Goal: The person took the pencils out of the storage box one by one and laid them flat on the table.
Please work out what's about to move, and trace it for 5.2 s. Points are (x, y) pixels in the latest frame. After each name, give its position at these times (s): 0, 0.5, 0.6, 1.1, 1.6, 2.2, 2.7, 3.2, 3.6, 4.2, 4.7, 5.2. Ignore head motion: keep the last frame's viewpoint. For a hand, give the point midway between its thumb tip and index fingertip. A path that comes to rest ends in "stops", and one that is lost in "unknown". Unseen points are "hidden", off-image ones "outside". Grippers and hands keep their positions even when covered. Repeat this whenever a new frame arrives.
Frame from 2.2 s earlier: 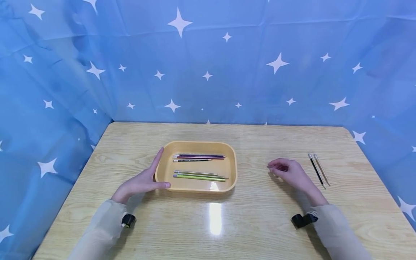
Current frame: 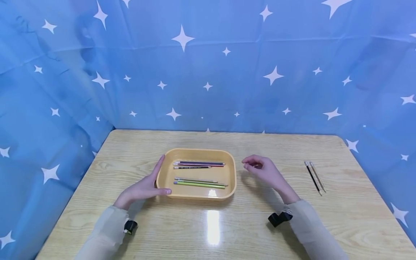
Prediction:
black pencil with white eraser: (193, 168) (193, 168) (193, 168) (193, 168) (193, 168) (189, 168) (188, 171) (182, 171) (180, 167) (183, 160) (193, 157) (219, 154)
right hand: (249, 164) (220, 157) (216, 156) (200, 153) (195, 154) (193, 168) (188, 173) (183, 172) (180, 170) (180, 165) (189, 160) (213, 156)

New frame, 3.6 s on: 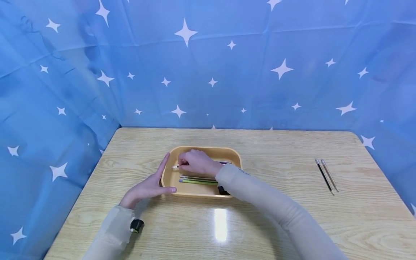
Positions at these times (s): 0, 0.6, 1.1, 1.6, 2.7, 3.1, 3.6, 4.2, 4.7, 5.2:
black pencil with white eraser: (185, 165) (188, 158) (198, 156) (224, 153) (267, 162) (288, 165) (308, 170) (321, 173) stops
right hand: (185, 169) (185, 164) (194, 159) (218, 155) (264, 161) (285, 163) (309, 167) (322, 168) stops

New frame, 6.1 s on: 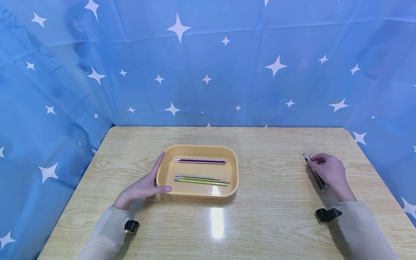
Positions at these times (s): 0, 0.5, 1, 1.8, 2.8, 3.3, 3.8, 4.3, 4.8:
right hand: (315, 161) (300, 160) (286, 164) (274, 170) (250, 162) (235, 163) (216, 169) (207, 174) (205, 176)

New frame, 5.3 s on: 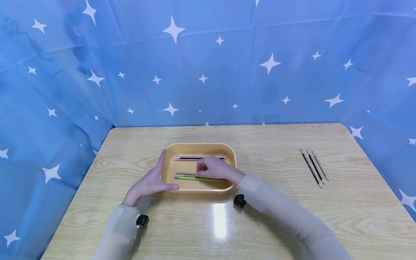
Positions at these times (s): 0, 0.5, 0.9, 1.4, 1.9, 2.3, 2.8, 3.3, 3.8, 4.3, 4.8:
light wooden pencil: (198, 174) (197, 174) (197, 175) (198, 175) (196, 176) (195, 169) (198, 163) (207, 160) (222, 157) (238, 157) (254, 160)
right hand: (202, 176) (202, 176) (202, 176) (202, 177) (199, 177) (197, 172) (199, 164) (209, 161) (225, 158) (240, 157) (256, 159)

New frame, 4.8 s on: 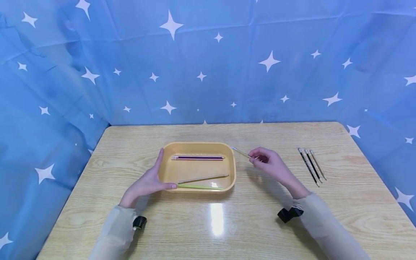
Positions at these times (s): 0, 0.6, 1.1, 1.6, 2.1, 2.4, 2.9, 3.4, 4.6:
light wooden pencil: (253, 159) (268, 161) (287, 162) (296, 163) (301, 163) (302, 165) stops
right hand: (255, 159) (270, 160) (292, 159) (300, 160) (306, 161) (307, 162) (307, 163) (306, 162) (281, 157)

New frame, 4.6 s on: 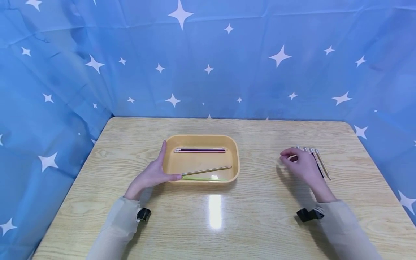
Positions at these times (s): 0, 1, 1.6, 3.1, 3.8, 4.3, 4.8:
lime green pencil: (202, 180) (202, 180) (202, 180) (202, 180) (203, 178) (202, 172) (207, 165)
right hand: (287, 156) (238, 158) (218, 166) (199, 179) (201, 180) (200, 172) (204, 163)

